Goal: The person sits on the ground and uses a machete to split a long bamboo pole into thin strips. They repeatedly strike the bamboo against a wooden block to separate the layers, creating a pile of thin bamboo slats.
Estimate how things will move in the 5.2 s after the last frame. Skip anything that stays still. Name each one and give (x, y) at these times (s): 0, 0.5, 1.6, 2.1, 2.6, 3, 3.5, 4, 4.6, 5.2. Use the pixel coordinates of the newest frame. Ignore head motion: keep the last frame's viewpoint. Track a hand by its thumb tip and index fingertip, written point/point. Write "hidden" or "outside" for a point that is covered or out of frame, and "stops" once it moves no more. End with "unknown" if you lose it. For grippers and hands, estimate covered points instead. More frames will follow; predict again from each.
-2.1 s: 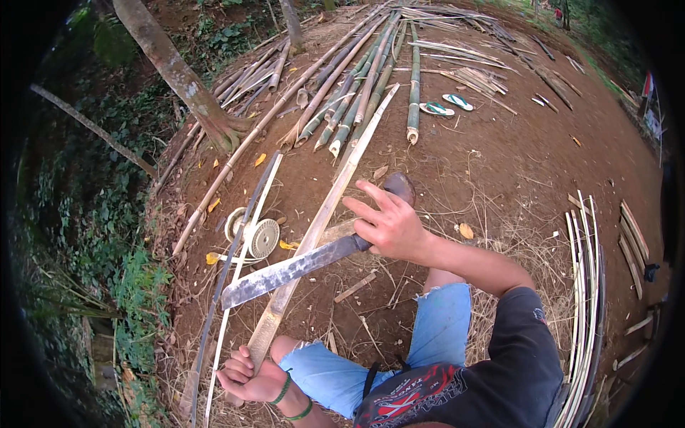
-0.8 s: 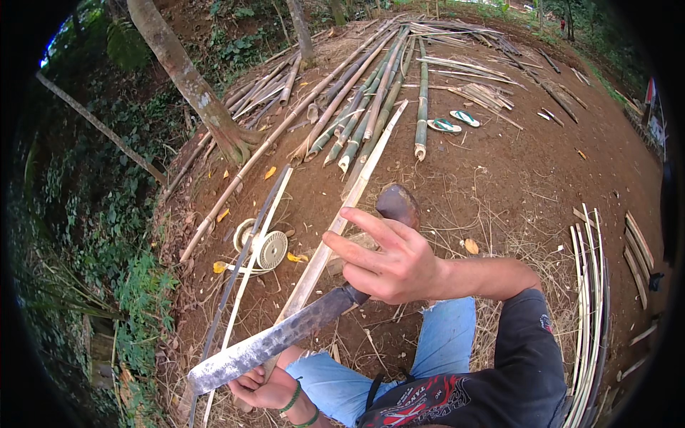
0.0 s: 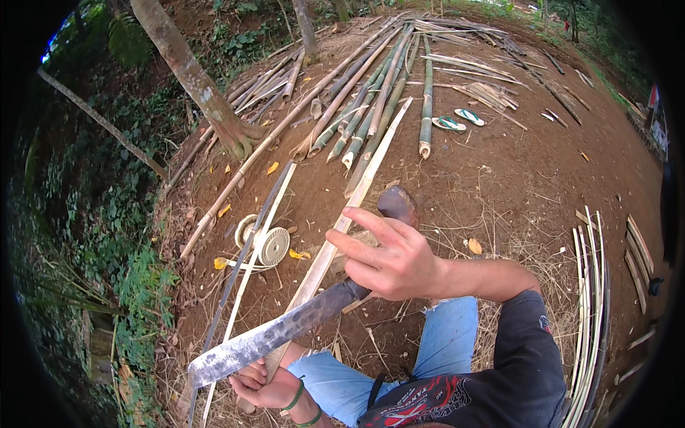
machete with wooden handle: (316, 311) (312, 303) (309, 274) (313, 275) (317, 260) (335, 226) (349, 228) (357, 204) (266, 332) (296, 277)
long bamboo slat with dark skin: (330, 247) (330, 245) (331, 242) (333, 241) (331, 247) (326, 251) (306, 273) (292, 262) (274, 276) (298, 258)
left hand: (228, 377)/(257, 390) (228, 377)/(257, 388) (229, 377)/(258, 387) (229, 377)/(259, 388) (227, 378)/(257, 388) (226, 375)/(253, 386) (221, 371)/(245, 377) (212, 372)/(213, 357) (198, 366)/(215, 358) (199, 373)/(226, 361)
right hand: (357, 268)/(362, 258) (356, 260)/(362, 257) (363, 259)/(360, 248) (364, 256)/(362, 249) (365, 258)/(362, 244) (350, 256)/(360, 265) (368, 247)/(373, 266) (375, 239)/(373, 256) (315, 341)/(330, 332) (334, 305)/(354, 302)

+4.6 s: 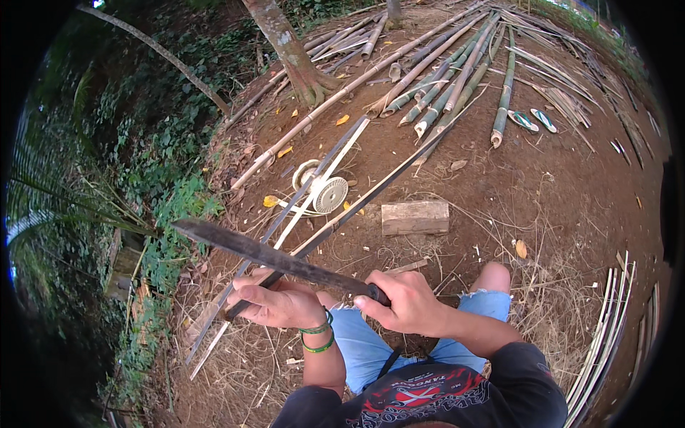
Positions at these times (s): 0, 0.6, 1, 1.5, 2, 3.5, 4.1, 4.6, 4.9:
machete with wooden handle: (316, 274) (360, 225) (369, 224) (387, 226) (451, 197) (387, 240) (433, 207) (430, 202) (424, 209)
long bamboo slat with dark skin: (345, 216) (371, 205) (375, 196) (373, 193) (373, 197) (367, 203) (377, 183) (384, 201) (388, 212)
left hand: (237, 295)/(255, 289) (235, 302)/(266, 295) (233, 296)/(264, 290) (232, 290)/(259, 280) (236, 286)/(261, 282) (243, 291)/(269, 292) (219, 283)/(241, 285) (212, 332)/(222, 320) (217, 341)/(227, 333)
right hand: (364, 294)/(379, 289) (391, 262)/(409, 265) (407, 249)/(422, 255) (424, 241)/(434, 244) (459, 208)/(465, 217) (424, 263)/(436, 271) (436, 242)/(438, 260) (412, 228)/(408, 231) (396, 224)/(395, 228)

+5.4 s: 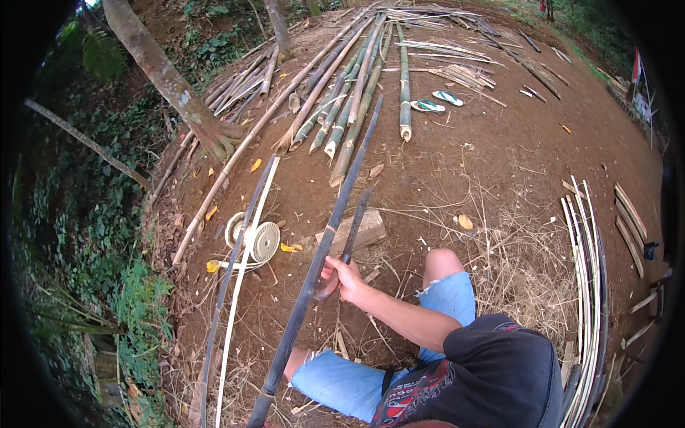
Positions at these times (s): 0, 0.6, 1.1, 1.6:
machete with wooden handle: (352, 235) (292, 291) (218, 362) (208, 354)
long bamboo slat with dark skin: (319, 260) (273, 305) (220, 367) (217, 319)
left hand: (228, 425)/(234, 416) outside outside outside
right hand: (327, 256)/(331, 260) (280, 325)/(284, 325) (222, 395)/(229, 390) (226, 378)/(232, 374)

